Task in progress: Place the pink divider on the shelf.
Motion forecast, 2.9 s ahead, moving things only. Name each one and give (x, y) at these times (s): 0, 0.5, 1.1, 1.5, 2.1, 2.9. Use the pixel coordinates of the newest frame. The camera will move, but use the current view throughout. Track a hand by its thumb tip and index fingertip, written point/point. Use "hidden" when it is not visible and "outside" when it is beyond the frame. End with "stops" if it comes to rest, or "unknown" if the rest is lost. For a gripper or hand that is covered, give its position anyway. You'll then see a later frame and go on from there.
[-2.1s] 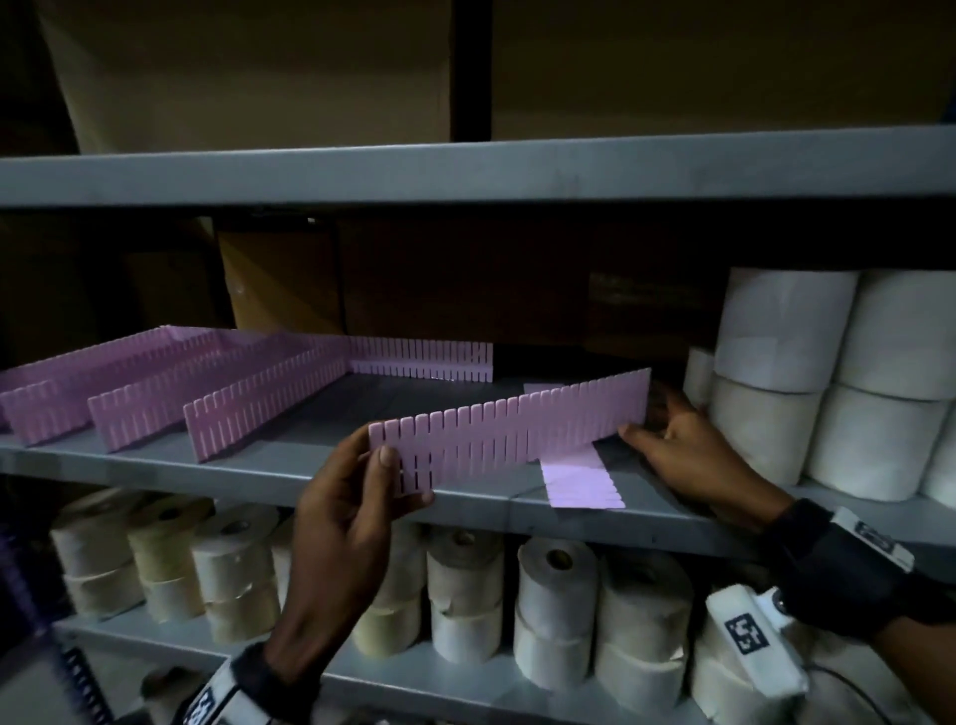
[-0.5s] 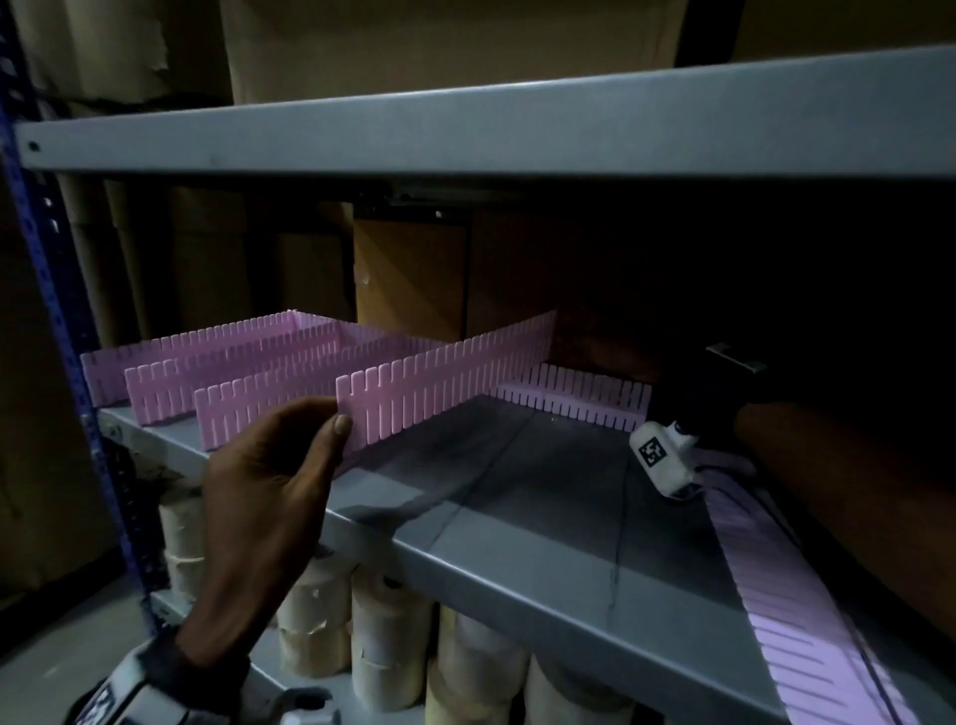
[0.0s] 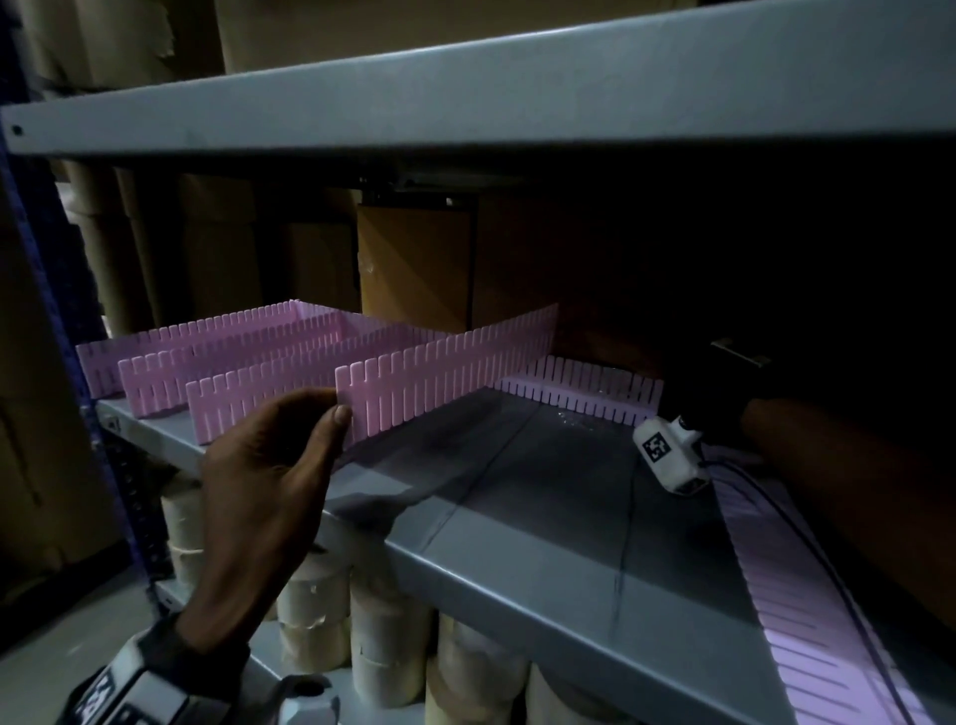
pink slotted divider: hidden (455, 392) (465, 433) (468, 438) (458, 444) (458, 444)

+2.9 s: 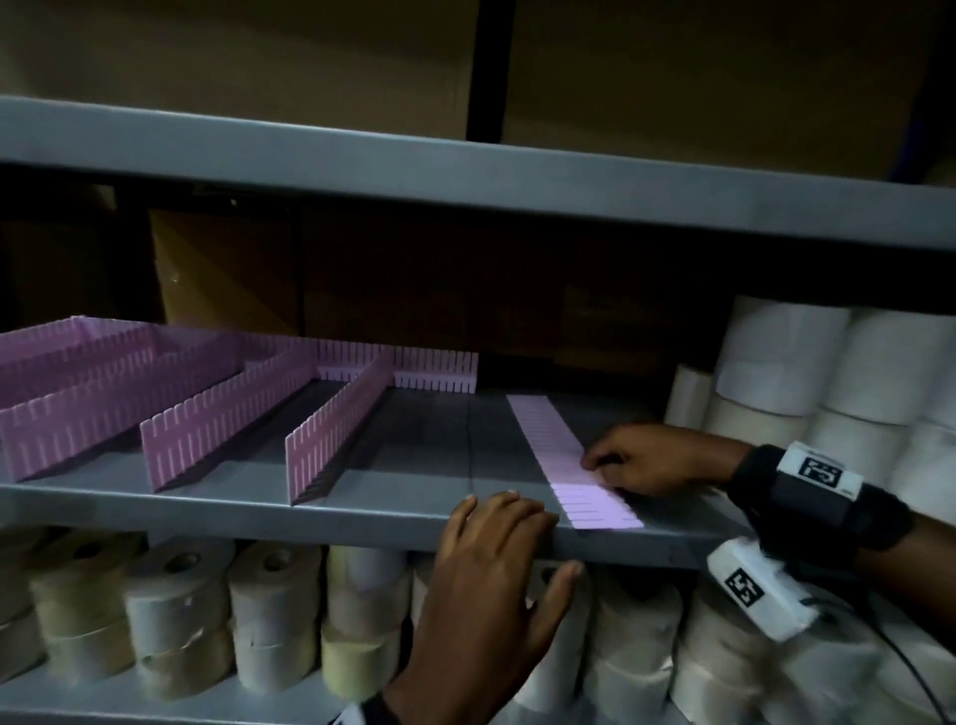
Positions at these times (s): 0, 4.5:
pink slotted divider: (565, 456) (452, 432)
left hand: (578, 571)/(560, 528) (362, 533)/(365, 519)
right hand: (597, 472)/(596, 483) (434, 328)/(433, 318)

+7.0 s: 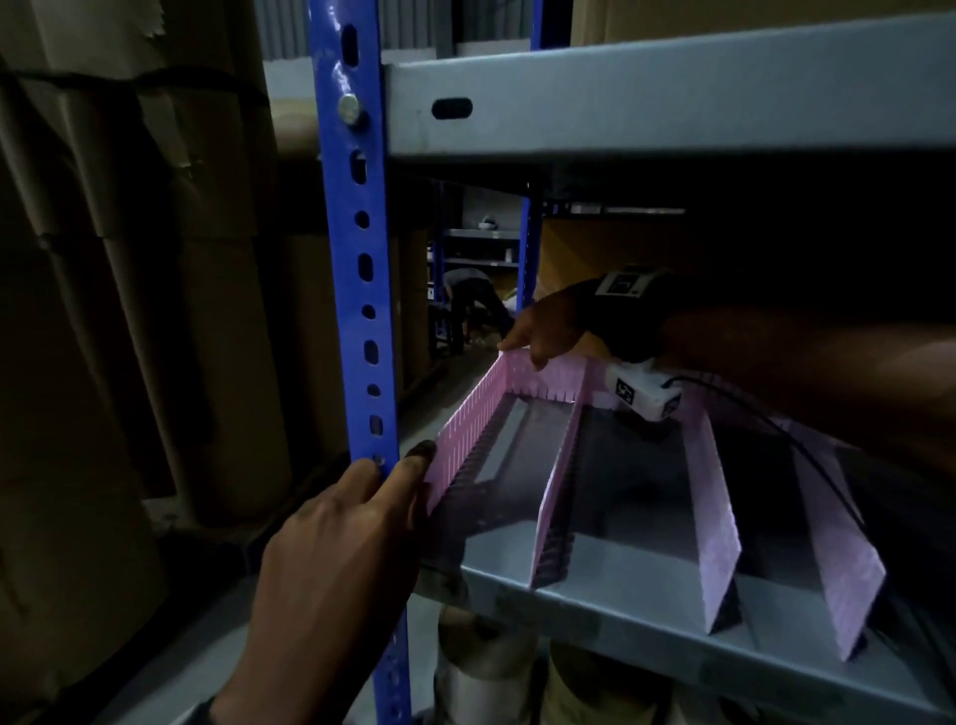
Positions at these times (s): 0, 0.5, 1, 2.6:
left hand: (410, 539)/(418, 477) (427, 506)/(414, 465) (452, 518)/(424, 454) (756, 633)/(656, 585)
right hand: (532, 361)/(503, 337) (534, 358)/(506, 346) (609, 341)/(582, 328) (758, 373)/(716, 349)

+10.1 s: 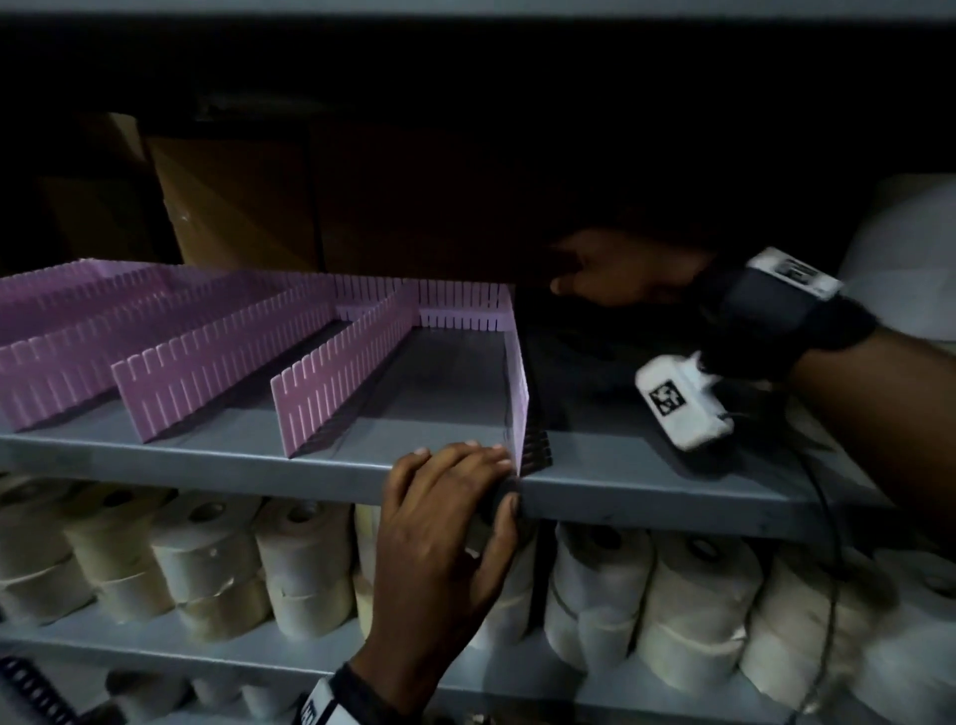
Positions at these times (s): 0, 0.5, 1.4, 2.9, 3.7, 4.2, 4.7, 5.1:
left hand: (512, 498)/(515, 472) (310, 495)/(319, 477) (282, 467)/(285, 442) (170, 492)/(175, 472) (217, 464)/(289, 433) (26, 489)/(74, 457) (7, 388)/(102, 379) (28, 408)/(117, 387)
right hand: (555, 285)/(544, 278) (553, 437)/(546, 432) (522, 464)/(527, 465) (324, 459)/(330, 464) (341, 471)/(343, 460) (184, 501)/(194, 494) (142, 433)/(166, 429) (172, 439)/(183, 437)

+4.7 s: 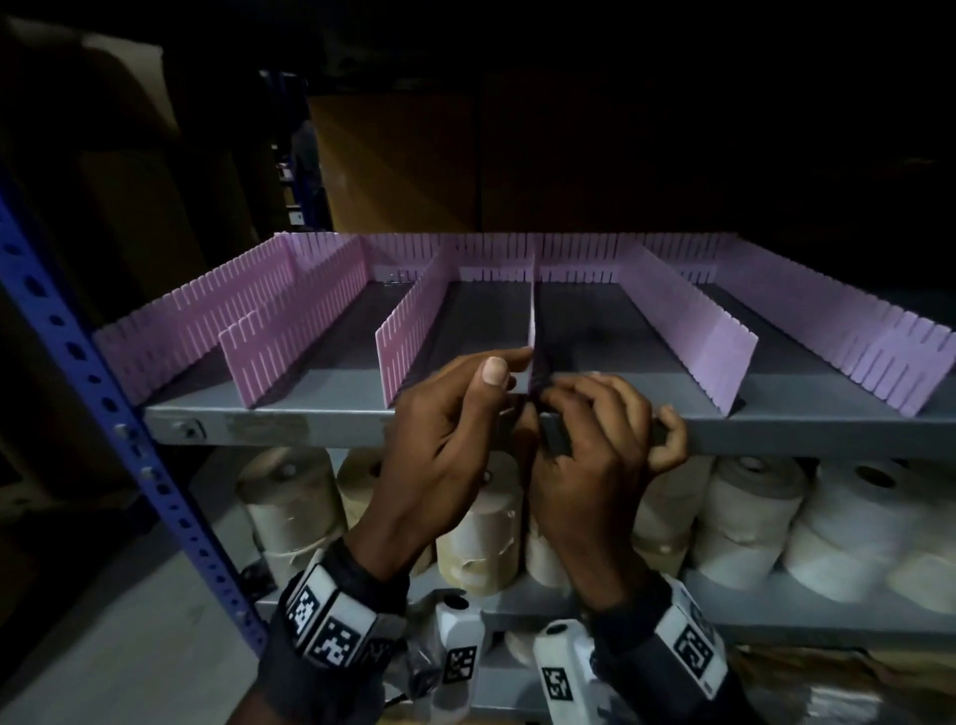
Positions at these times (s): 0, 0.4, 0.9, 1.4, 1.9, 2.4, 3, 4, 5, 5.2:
pink slotted divider: (533, 311) (551, 312) stops
pink slotted divider: (296, 317) (296, 317) (296, 317) (296, 317) (296, 317) (296, 317) (296, 317) (263, 323) (157, 323) (157, 323)
left hand: (489, 360)/(527, 348) (516, 379)/(553, 355) (511, 385)/(559, 364) (418, 418)/(446, 397) (343, 389)/(374, 369) (338, 399)/(396, 380) (292, 431)/(352, 401) (206, 413)/(249, 371) (94, 445)/(116, 411) (21, 432)/(24, 396)
right hand: (532, 401)/(538, 396) (560, 405)/(561, 403) (563, 405)/(563, 405) (545, 447)/(544, 437) (388, 412)/(401, 401) (417, 401)/(422, 402) (430, 425)/(431, 416) (255, 405)/(272, 398) (179, 463)/(183, 452) (131, 431)/(132, 412)

